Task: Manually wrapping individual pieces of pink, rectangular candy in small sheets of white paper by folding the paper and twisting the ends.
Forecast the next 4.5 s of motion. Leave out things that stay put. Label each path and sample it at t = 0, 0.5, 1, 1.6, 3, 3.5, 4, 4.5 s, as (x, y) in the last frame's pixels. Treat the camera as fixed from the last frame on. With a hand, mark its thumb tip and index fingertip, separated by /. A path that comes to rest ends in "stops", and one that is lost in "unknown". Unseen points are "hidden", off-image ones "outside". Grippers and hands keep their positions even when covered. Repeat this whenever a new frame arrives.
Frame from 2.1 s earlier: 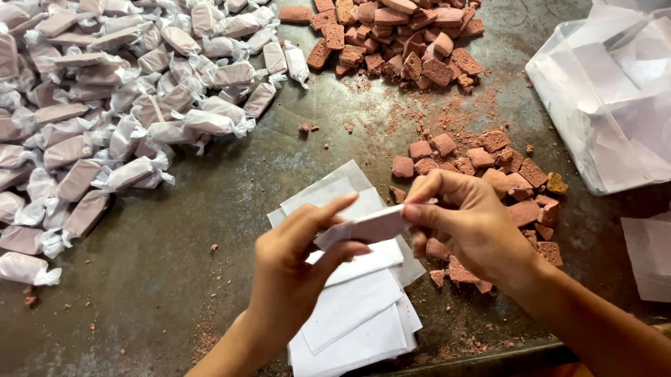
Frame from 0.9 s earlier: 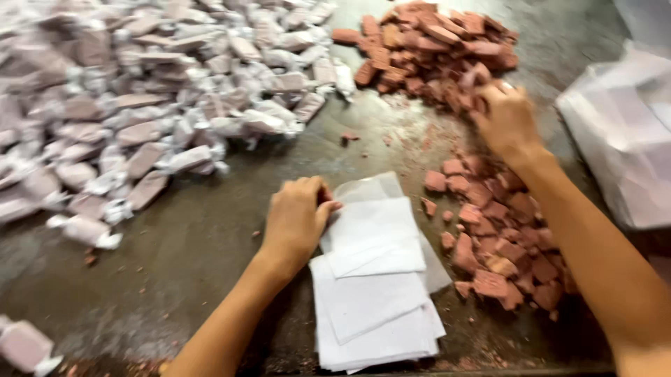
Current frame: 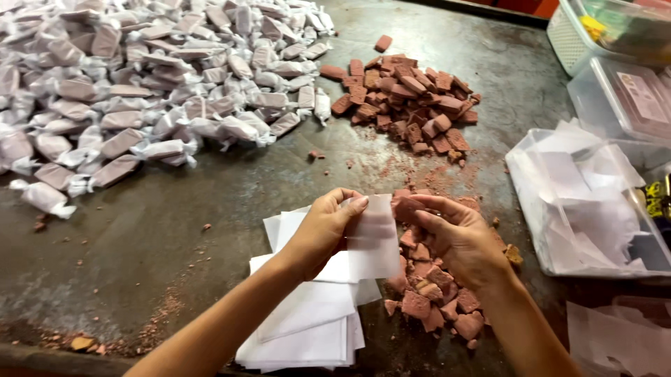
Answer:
white wrapping paper sheet: (372, 237) (330, 187) (323, 182) (318, 183) (376, 213) (397, 229) (388, 225) (394, 224)
left hand: (368, 197)/(367, 203) (301, 174)/(294, 167) (300, 172)/(296, 164) (306, 167)/(299, 157) (378, 238)/(367, 213) (378, 241)/(373, 218) (377, 241)/(373, 208) (378, 241)/(376, 197)
right hand: (419, 217)/(413, 200) (491, 176)/(492, 166) (414, 144)/(408, 135) (396, 147)/(397, 126) (397, 239)/(406, 224) (464, 207)/(442, 193) (403, 247)/(396, 235) (407, 246)/(400, 221)

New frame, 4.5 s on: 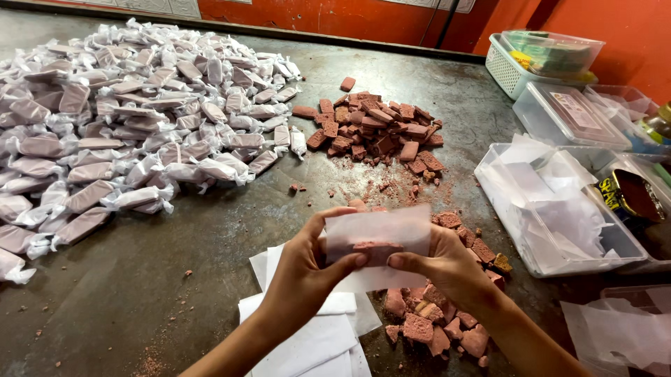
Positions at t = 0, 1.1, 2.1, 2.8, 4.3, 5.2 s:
white wrapping paper sheet: (377, 243) (383, 239) (387, 253) (387, 250) hidden hidden
white wrapping paper sheet: hidden hidden (291, 256) (291, 256) (323, 259) (323, 259)
left hand: (365, 258)/(357, 216) (374, 275)/(372, 273) (371, 271)/(374, 256) (360, 256)/(369, 258) (305, 259)/(296, 246) (304, 239)/(301, 240)
right hand: (393, 263)/(383, 241) (390, 260)/(380, 255) (400, 245)/(404, 244) (417, 235)/(418, 233) (420, 169)/(408, 180) (407, 208)/(401, 198)

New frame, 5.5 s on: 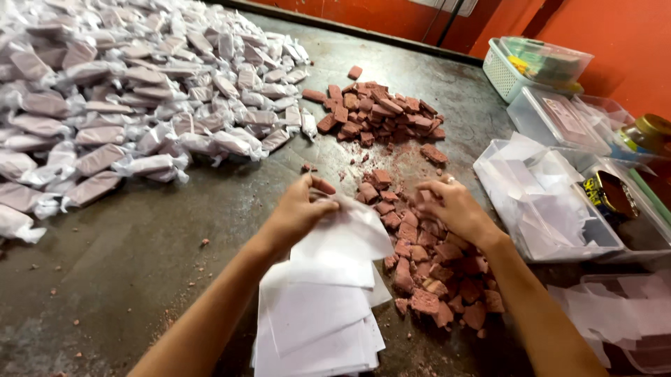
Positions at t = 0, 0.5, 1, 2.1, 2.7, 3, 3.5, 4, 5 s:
white wrapping paper sheet: (351, 230) (355, 231) (377, 219) (380, 224) (382, 225) (385, 231) (400, 218) (386, 221) (395, 222)
pink rectangular candy: hidden (369, 246) (382, 222) (380, 223) (384, 226) (385, 231) (402, 218) (385, 220) (395, 222)
left hand: (341, 208)/(335, 195) (356, 210)/(360, 209) (380, 238)/(370, 178) (380, 220)/(377, 197) (382, 222)/(373, 190) (386, 228)/(378, 191) (381, 238)/(390, 176) (381, 226)/(371, 223) (388, 235)/(387, 219)
right hand: (418, 213)/(415, 190) (378, 241)/(373, 230) (398, 224)/(402, 221) (398, 219)/(392, 225) (395, 223)/(390, 219) (392, 236)/(387, 226) (414, 219)/(403, 212) (399, 232)/(414, 225) (399, 239)/(406, 219)

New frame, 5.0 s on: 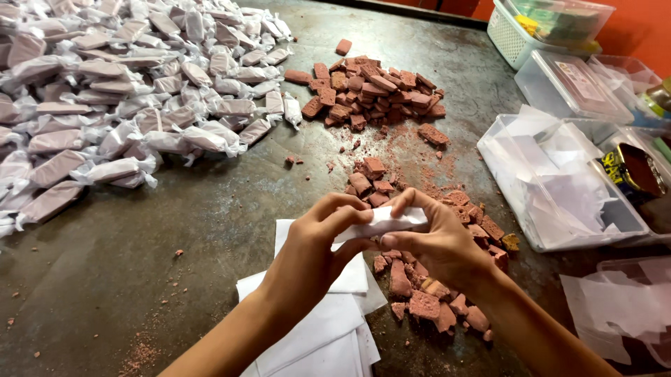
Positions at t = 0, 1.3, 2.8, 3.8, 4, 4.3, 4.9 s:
white wrapping paper sheet: (383, 222) (385, 244) hidden hidden hidden hidden hidden
pink rectangular candy: (383, 222) (385, 244) hidden hidden hidden hidden hidden
white wrapping paper sheet: (315, 246) (315, 246) (357, 240) (377, 235) stops
pink rectangular candy: (433, 135) (433, 135) (376, 238) (380, 232) stops
left hand: (373, 239)/(372, 221) (383, 264)/(394, 238) (359, 214)/(361, 212) (372, 230)/(354, 194) (374, 233)/(358, 198) (375, 235)/(361, 197) (377, 240)/(363, 204)
right hand: (388, 240)/(396, 216) (392, 221)/(405, 219) (390, 220)/(383, 222) (397, 240)/(396, 234) (396, 242)/(383, 230) (394, 239)/(384, 234) (394, 235)/(384, 231)

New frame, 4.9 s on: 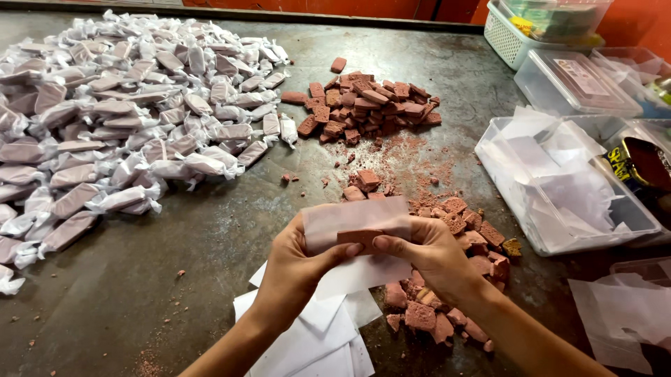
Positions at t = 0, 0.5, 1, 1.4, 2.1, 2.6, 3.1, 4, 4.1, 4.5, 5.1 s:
white wrapping paper sheet: (359, 244) (363, 240) (349, 226) (358, 239) (370, 237) (385, 261) hidden hidden hidden hidden hidden
pink rectangular candy: (361, 242) (366, 239) (354, 232) (361, 243) (370, 237) (385, 261) hidden hidden hidden hidden hidden
white wrapping paper sheet: hidden hidden hidden hidden hidden (298, 276) (298, 276) (298, 276) (298, 276) (298, 276) (294, 253)
left hand: (357, 250)/(346, 216) (353, 239)/(343, 200) (350, 239)/(340, 245) (363, 252)/(331, 192) (363, 264)/(363, 222) (376, 290)/(375, 280) (294, 251)/(280, 247) (283, 256)/(267, 235) (276, 261)/(269, 238) (271, 239)/(271, 242) (280, 228)/(285, 233)
right hand: (378, 244)/(370, 241) (381, 247)/(377, 241) (399, 258)/(387, 199) (370, 260)/(385, 193) (407, 224)/(405, 225) (389, 235)/(398, 235) (365, 202)/(362, 188) (376, 172)/(346, 174) (381, 151)/(355, 153) (339, 140)/(345, 114) (402, 166)/(396, 168)

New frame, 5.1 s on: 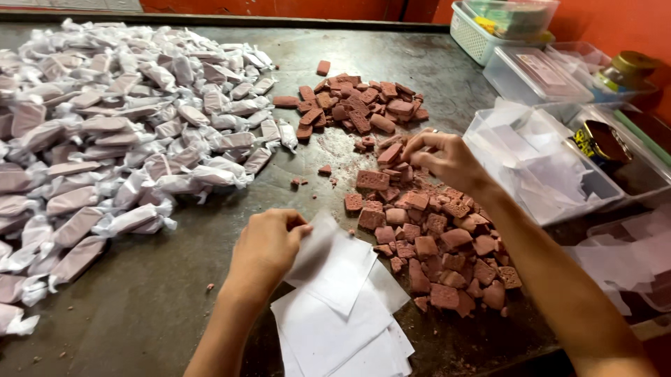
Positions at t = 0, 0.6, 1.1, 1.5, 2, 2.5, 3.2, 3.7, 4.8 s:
white wrapping paper sheet: (320, 251) (338, 202) (383, 220) (390, 228) (396, 241) (393, 229) (396, 246) (405, 244) (399, 233)
pink rectangular candy: hidden (397, 185) (395, 227) (393, 230) (396, 240) (395, 233) (397, 243) (407, 244) (400, 232)
left hand: (305, 229)/(308, 233) (301, 197)/(303, 197) (391, 245)/(380, 228) (385, 235)/(379, 217) (387, 244)/(386, 226) (398, 245)/(391, 250) (394, 245)/(364, 199) (402, 252)/(405, 240) (389, 264)/(401, 263)
right hand: (409, 160)/(402, 163) (420, 186)/(410, 184) (412, 224)/(413, 222) (414, 231)/(418, 173) (406, 243)/(400, 244) (414, 228)/(383, 230) (405, 242)/(417, 179) (412, 246)/(409, 239) (413, 219)/(408, 206)

